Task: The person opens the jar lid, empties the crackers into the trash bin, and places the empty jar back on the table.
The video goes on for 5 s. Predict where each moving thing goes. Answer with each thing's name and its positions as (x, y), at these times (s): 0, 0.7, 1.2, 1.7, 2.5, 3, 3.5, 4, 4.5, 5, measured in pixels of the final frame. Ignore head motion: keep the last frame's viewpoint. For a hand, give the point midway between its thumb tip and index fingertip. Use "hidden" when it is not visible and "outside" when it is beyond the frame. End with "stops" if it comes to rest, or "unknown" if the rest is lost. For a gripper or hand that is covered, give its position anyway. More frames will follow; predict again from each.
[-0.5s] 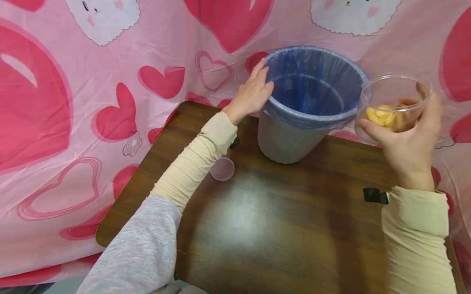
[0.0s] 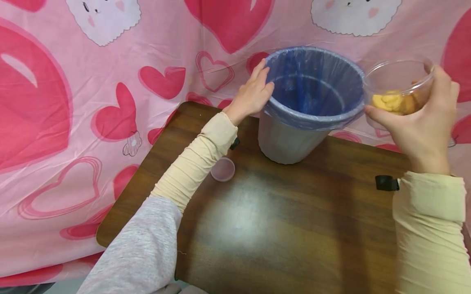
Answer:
clear plastic jar: (397, 91) (384, 77) (377, 76) (372, 75) (371, 76) (369, 77) (366, 74) (366, 75) (375, 74) (384, 76)
yellow crackers: (396, 102) (386, 91) (381, 88) (374, 87) (364, 88) (349, 92) hidden hidden hidden hidden
right hand: (395, 85) (390, 74) (387, 70) (378, 72) (371, 72) (367, 70) (368, 62) (369, 63) (378, 63) (393, 71)

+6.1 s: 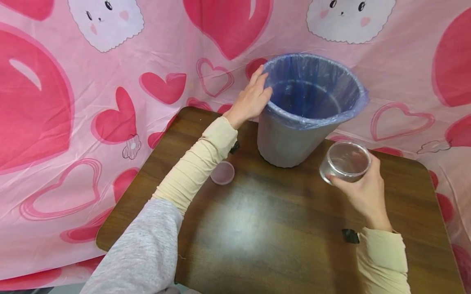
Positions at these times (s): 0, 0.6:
clear plastic jar: (345, 164) (287, 185)
right hand: (347, 164) (289, 187)

